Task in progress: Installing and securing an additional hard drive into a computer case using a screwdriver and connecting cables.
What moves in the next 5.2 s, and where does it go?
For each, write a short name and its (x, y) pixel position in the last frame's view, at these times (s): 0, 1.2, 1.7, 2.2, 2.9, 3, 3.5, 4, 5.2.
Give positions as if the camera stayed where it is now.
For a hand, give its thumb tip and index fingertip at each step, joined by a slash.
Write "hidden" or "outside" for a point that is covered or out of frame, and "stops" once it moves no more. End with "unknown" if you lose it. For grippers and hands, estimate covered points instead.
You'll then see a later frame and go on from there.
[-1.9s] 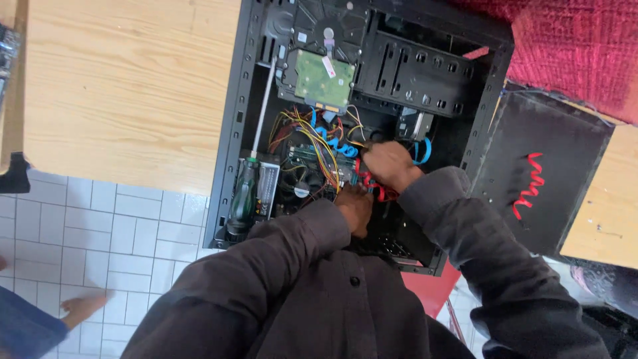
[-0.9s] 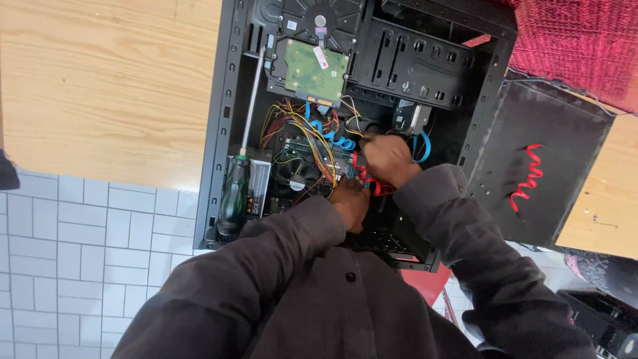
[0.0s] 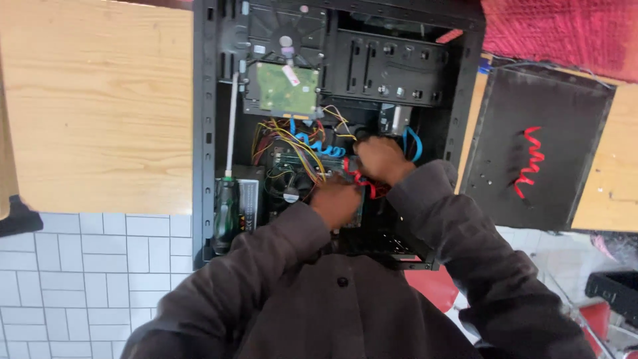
blue SATA cable: (417, 146) (406, 145) (445, 106) (422, 144) (474, 206) (511, 168) (503, 113) stops
red coiled SATA cable: (363, 182) (363, 182) (363, 182) (363, 182) (363, 182) (363, 182) (363, 182) (350, 161) (414, 188)
left hand: (352, 201)/(353, 197) (337, 201)/(333, 203) (346, 200)/(342, 199) (347, 199)/(344, 199) (347, 199)/(345, 193) (348, 203)/(342, 196) (344, 200)/(340, 200) (352, 201)/(352, 189) (346, 195)/(342, 195)
right hand: (365, 159)/(368, 163) (358, 166)/(366, 171) (379, 152)/(382, 149) (437, 151)/(424, 151) (618, 190)/outside (627, 185)/outside (502, 167)/(546, 166) (348, 163)/(354, 155) (460, 181)/(444, 163)

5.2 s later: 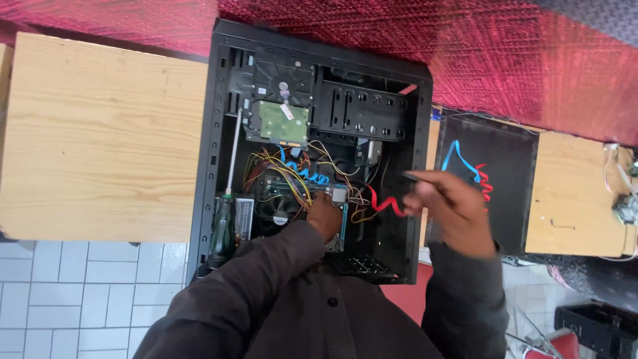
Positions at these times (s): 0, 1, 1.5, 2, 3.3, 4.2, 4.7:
red coiled SATA cable: (389, 204) (442, 195) stops
hard drive with white label: (368, 153) (368, 153) (368, 153) (372, 153) (375, 176) (346, 181) (350, 174)
left hand: (328, 223)/(324, 224) (331, 222)/(323, 222) (329, 222)/(322, 222) (344, 194)/(350, 176) (355, 194)/(351, 160) (350, 202)/(345, 160) (352, 200)/(341, 142)
right hand: (423, 189)/(410, 176) (430, 225)/(426, 219) (437, 187)/(436, 184) (364, 151)/(380, 151) (371, 204)/(383, 195) outside unknown

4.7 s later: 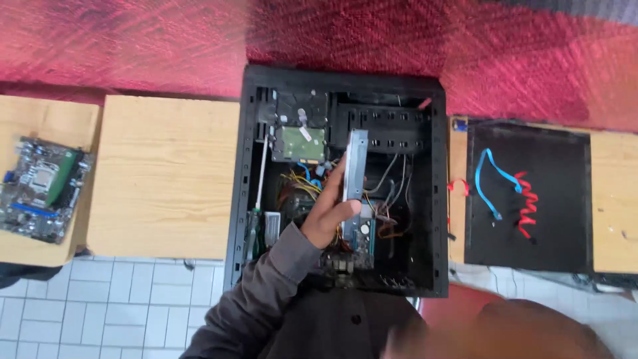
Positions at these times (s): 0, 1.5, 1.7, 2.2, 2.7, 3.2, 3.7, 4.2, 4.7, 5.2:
hard drive with white label: (355, 182) (417, 174) (413, 183) (399, 198) (423, 207) (367, 201) (381, 205) (366, 187) (362, 183) (364, 182)
left hand: (356, 204)/(347, 155) (414, 240)/(395, 114) (406, 261)/(386, 134) (408, 282)/(366, 141) (348, 205)/(353, 190) (376, 221)/(366, 198) (358, 202)/(362, 179) (351, 205)/(353, 175) (350, 212)/(346, 192) (342, 212)/(341, 192)

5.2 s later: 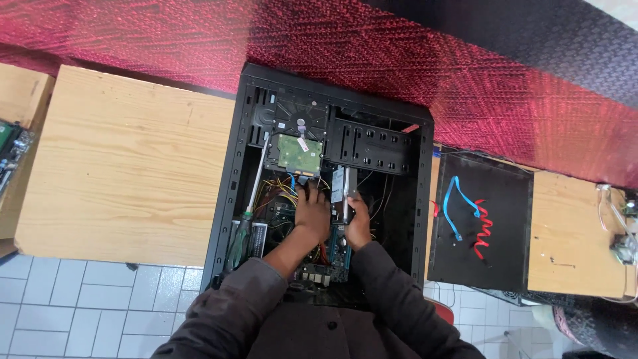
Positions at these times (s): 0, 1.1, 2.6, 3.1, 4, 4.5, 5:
hard drive with white label: (344, 192) (342, 187) (345, 184) (345, 174) (344, 174) (345, 174) (340, 174)
right hand: (354, 203)/(350, 195) (345, 192)/(342, 182) (341, 204)/(355, 189) (332, 178)/(346, 176) (335, 175)/(344, 179) (334, 177)/(346, 180) (331, 176)/(350, 169)

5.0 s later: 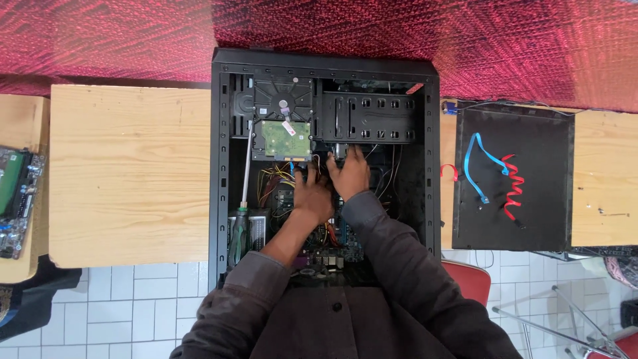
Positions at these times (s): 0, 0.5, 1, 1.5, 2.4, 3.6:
hard drive with white label: (340, 152) (338, 152) (336, 151) (338, 149) (370, 188) (386, 195)
right hand: (330, 155)/(351, 144) (329, 156)/(349, 144) (328, 158)/(347, 147) (325, 151)/(347, 144) (373, 211)/(386, 215) (416, 216)/(375, 194)

